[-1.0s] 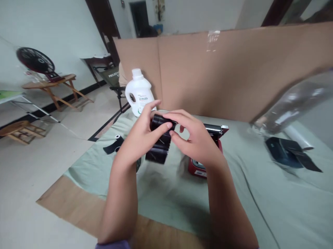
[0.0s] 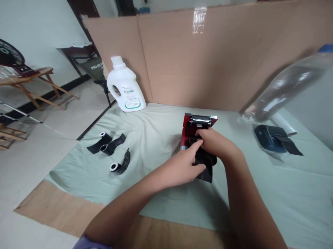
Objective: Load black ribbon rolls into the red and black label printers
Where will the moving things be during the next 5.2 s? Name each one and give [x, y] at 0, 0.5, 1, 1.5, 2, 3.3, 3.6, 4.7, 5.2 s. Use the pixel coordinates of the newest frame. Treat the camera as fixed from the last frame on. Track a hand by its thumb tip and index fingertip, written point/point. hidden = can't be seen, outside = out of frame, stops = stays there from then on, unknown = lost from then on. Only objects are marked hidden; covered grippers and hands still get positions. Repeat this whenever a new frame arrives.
red label printer: [195, 140] [195, 140] [195, 140] [197, 142] [196, 145] [197, 146] [197, 147] [131, 113] [130, 115]
black ribbon roll: [200, 151] [196, 151] [200, 154] [199, 158] [196, 168] [198, 166] [198, 166] hidden hidden
left hand: [206, 167]/[202, 141] [202, 168]/[200, 146] [202, 179]/[202, 165] [190, 170]/[199, 169] [186, 173]/[194, 173] [185, 141]/[181, 145] [185, 144]/[180, 147] [124, 114]/[125, 114] [121, 117]/[123, 116]
right hand: [198, 142]/[196, 145] [200, 141]/[194, 142] [210, 133]/[210, 140] [213, 120]/[210, 114] [212, 144]/[213, 129] [212, 145]/[209, 132] [210, 146]/[208, 130] [133, 121]/[141, 105] [131, 122]/[138, 108]

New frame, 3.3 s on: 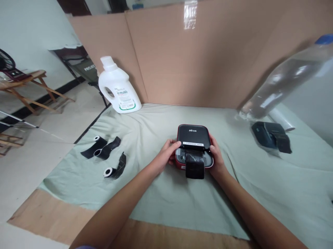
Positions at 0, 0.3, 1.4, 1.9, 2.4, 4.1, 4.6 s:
red label printer: [194, 146] [193, 147] [127, 115] [126, 116] stops
small black label printer: [268, 135] [268, 135] [268, 135] [268, 135] [268, 135] [192, 136] [188, 141]
left hand: [181, 142]/[178, 146] [181, 145]/[177, 148] [116, 117]/[118, 116] [115, 119]/[117, 119] [106, 113]/[102, 107] [216, 190]/[220, 174] [218, 195]/[229, 181]
right hand: [208, 145]/[205, 131] [206, 147]/[204, 130] [127, 124]/[135, 106] [126, 124]/[132, 109] [136, 120]/[135, 111] [186, 143]/[200, 132] [182, 148]/[198, 137]

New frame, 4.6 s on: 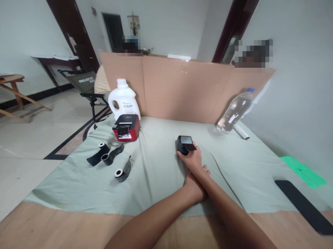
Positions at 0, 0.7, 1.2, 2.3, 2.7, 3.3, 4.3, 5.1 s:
left hand: [209, 188]/[215, 175] [175, 142]/[178, 137] [175, 150]/[175, 138] [175, 152]/[177, 141] [174, 151]/[178, 141] [175, 150]/[178, 140] [178, 146]/[177, 134] [184, 142]/[186, 141]
right hand: [179, 151]/[190, 142] [186, 156]/[192, 145] [186, 156]/[193, 144] [186, 155]/[192, 143] [186, 156]/[192, 143] [179, 154]/[189, 147] unknown

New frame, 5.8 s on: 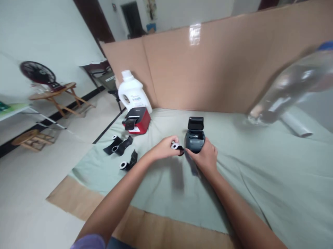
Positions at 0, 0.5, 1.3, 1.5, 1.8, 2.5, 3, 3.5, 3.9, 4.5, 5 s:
black ribbon roll: [126, 165] [126, 165] [126, 165] [126, 165] [126, 165] [161, 143] [199, 137] [186, 134] [186, 131] [196, 139] [197, 140]
black ribbon roll: [177, 148] [114, 155] [119, 159] stops
left hand: [180, 152]/[177, 146] [113, 152]/[113, 155] [122, 157]/[122, 155] [122, 155]/[121, 152] [120, 162]/[110, 154] [166, 153]/[163, 133] [200, 145]/[204, 129] [194, 129]/[195, 129] [187, 123]/[194, 125] [202, 152]/[203, 155] [202, 155]/[202, 157]
right hand: [188, 149]/[200, 139] [187, 148]/[200, 139] [187, 148]/[200, 140] [187, 148]/[199, 140] [187, 148]/[199, 140] [185, 146]/[190, 138] [199, 138]/[198, 139] [183, 145]/[186, 140] [192, 130]/[192, 129] [198, 131]/[198, 128] [197, 130]/[198, 129]

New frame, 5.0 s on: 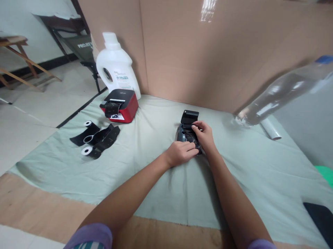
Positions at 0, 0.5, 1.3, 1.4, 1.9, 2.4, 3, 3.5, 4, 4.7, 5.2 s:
red label printer: [121, 106] [121, 106] [121, 106] [121, 106] [121, 106] [121, 106] [121, 106] [121, 106] [121, 106] [121, 105] [146, 103]
small black label printer: [188, 131] [188, 131] [188, 136] [188, 136] [187, 137] [188, 138] [186, 136] [246, 138] [260, 142] [263, 145] [263, 145]
black ribbon roll: [190, 136] [189, 134] [189, 140] [188, 140] [189, 143] [189, 145] hidden hidden hidden hidden hidden
left hand: [195, 152]/[194, 154] [194, 150]/[193, 151] [194, 153]/[190, 156] [195, 153]/[190, 156] [195, 155]/[190, 157] [182, 130]/[180, 128] [174, 129]/[177, 128] [176, 131]/[179, 130] [178, 130]/[180, 132] [109, 98]/[112, 101] [134, 102]/[137, 96]
right hand: [193, 126]/[193, 124] [193, 129]/[193, 127] [195, 126]/[196, 125] [194, 127]/[195, 126] [190, 132]/[189, 123] [191, 131]/[191, 123] [178, 135]/[189, 122] [240, 135]/[250, 124] [249, 141]/[272, 128] [122, 120]/[134, 103] [140, 121]/[156, 98]

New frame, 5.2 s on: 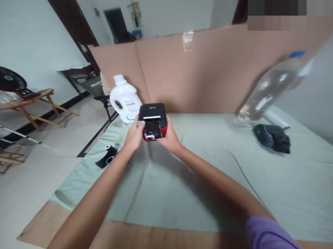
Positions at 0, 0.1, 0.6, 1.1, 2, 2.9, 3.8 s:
red label printer: [153, 121] [174, 125] [205, 142] [202, 143] stops
left hand: [144, 122]/[145, 116] [167, 129]/[162, 117] [196, 147]/[188, 132] [192, 148]/[185, 134] [187, 146]/[186, 142] [191, 147]/[183, 150] [190, 145]/[181, 152]
right hand: [150, 136]/[160, 115] [172, 140]/[182, 117] [204, 157]/[217, 136] [201, 157]/[213, 138] [200, 159]/[214, 138] [199, 159]/[212, 138] [200, 159]/[211, 141]

